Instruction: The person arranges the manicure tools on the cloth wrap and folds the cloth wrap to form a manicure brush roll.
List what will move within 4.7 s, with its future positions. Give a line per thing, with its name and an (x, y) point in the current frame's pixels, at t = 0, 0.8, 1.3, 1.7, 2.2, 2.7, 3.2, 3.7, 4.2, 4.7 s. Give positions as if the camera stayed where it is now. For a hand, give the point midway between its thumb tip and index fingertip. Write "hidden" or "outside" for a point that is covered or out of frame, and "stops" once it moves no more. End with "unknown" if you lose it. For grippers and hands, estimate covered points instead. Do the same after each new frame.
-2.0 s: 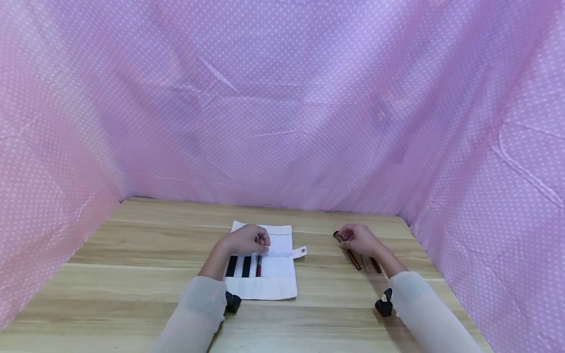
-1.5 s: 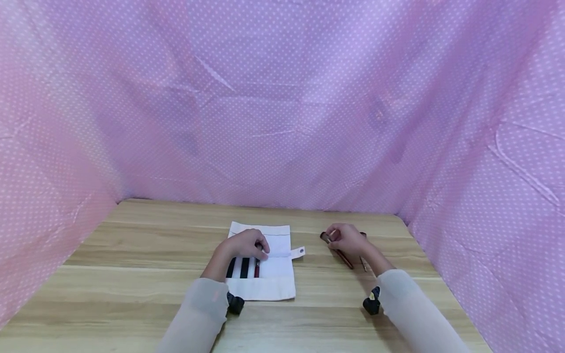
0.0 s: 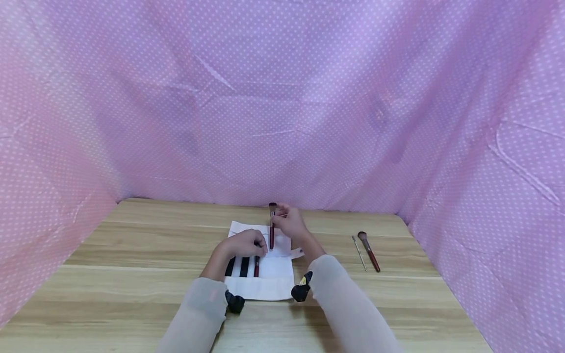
red-handled brush with dark bristles: (272, 227) (270, 239) (269, 246) (268, 254) (269, 257) stops
thin metal cuticle pusher: (358, 253) (358, 253) (358, 253) (358, 253) (358, 253) (358, 253) (358, 253) (360, 258) (350, 257) (346, 246)
right hand: (271, 212) (267, 225) (267, 235) (266, 238) (268, 243) (309, 224) (349, 239) (347, 248) (337, 246) (336, 233)

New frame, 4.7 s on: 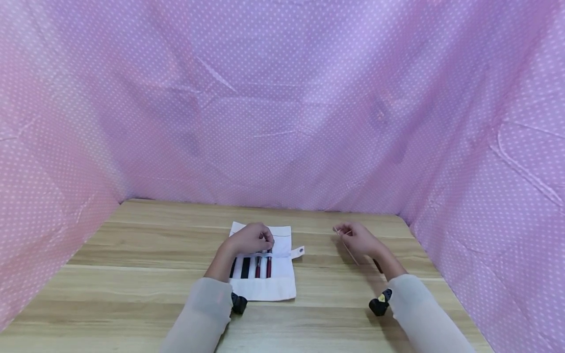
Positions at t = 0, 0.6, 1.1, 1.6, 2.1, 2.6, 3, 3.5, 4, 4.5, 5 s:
thin metal cuticle pusher: (346, 246) (320, 229) (293, 224) (283, 230) (280, 234) (280, 235) (278, 242) (279, 245) (278, 255) (278, 259) (278, 262)
left hand: (269, 248) (273, 258) stops
right hand: (337, 234) (313, 220) (288, 208) (283, 214) (279, 220) (280, 221) (277, 228) (277, 233) (279, 239) (279, 246) (283, 243)

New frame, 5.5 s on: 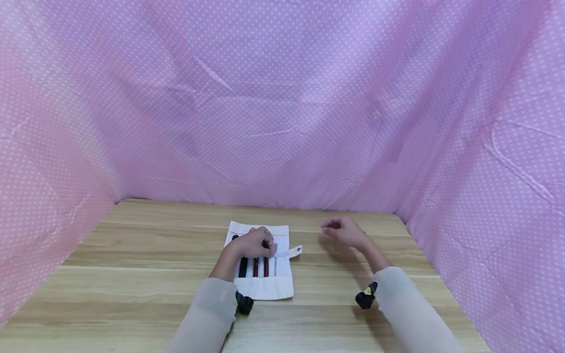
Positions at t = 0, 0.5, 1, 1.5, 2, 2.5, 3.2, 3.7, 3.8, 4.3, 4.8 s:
red-handled brush with brown bristles: (369, 251) (369, 251) (369, 251) (369, 251) (355, 244) (324, 227) (291, 222) (287, 230) (286, 231) (284, 238) (284, 240)
right hand: (322, 231) (359, 237) (371, 243) (364, 245) (348, 240) (318, 221) (288, 214) (285, 224) (284, 225) (281, 230) (282, 229)

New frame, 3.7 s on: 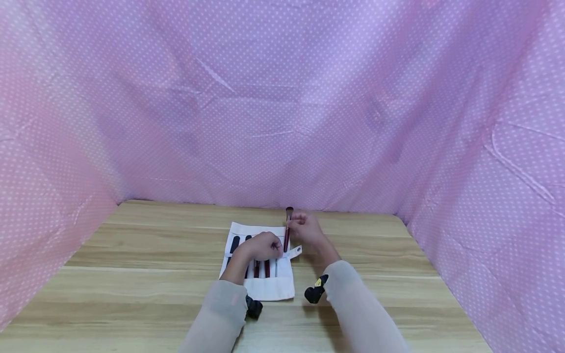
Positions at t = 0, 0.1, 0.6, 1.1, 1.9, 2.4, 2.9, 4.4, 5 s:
red-handled brush with brown bristles: (288, 229) (287, 230) (285, 237) (285, 240) (285, 240) (285, 245) (285, 253) stops
left hand: (278, 257) (278, 257) (278, 256) (277, 255) (278, 255) (278, 255) (278, 255) (276, 245) (257, 233)
right hand: (286, 224) (285, 225) (282, 230) (283, 229) (279, 228) (281, 233) (282, 238) (296, 231) (285, 246)

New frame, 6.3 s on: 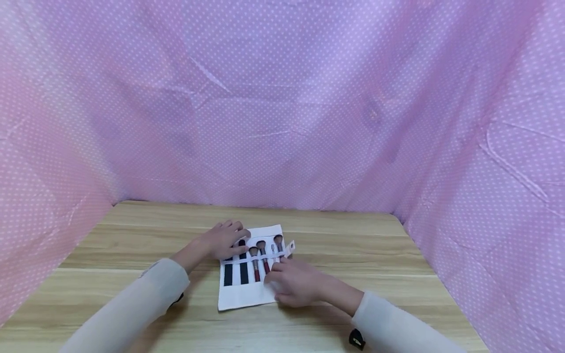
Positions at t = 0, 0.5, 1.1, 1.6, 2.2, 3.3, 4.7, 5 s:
white cloth wrap: (255, 267) (263, 271) (264, 272) (264, 272) (273, 270) (277, 271) stops
red-handled brush with dark bristles: (264, 259) (271, 258) (272, 258) (269, 259) (273, 258) (277, 258) stops
left hand: (247, 244) (244, 255) (249, 257) (248, 264) (250, 274) (247, 284) (247, 294) (245, 298)
right hand: (267, 293) (291, 285) (275, 289) (286, 282) (297, 271) (296, 290) (304, 298) (305, 297)

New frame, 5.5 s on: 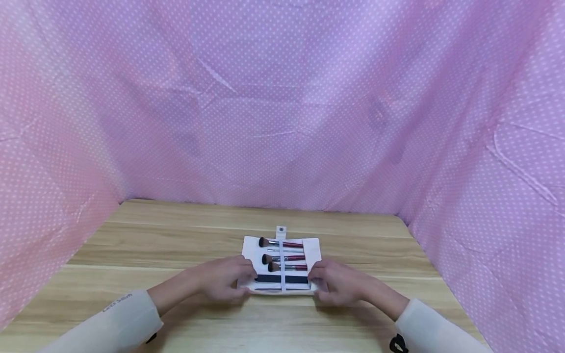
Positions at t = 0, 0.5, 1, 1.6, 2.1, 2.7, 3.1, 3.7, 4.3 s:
white cloth wrap: (282, 266) (281, 260) (281, 257) (282, 257) (281, 257) (282, 257) (282, 257) (281, 257) (282, 252)
left hand: (249, 289) (248, 275) (248, 262) (246, 264) (256, 265) (257, 273) (256, 273) (257, 272) (258, 258)
right hand: (311, 291) (312, 271) (311, 259) (313, 261) (312, 259) (306, 273) (307, 275) (308, 272) (309, 259)

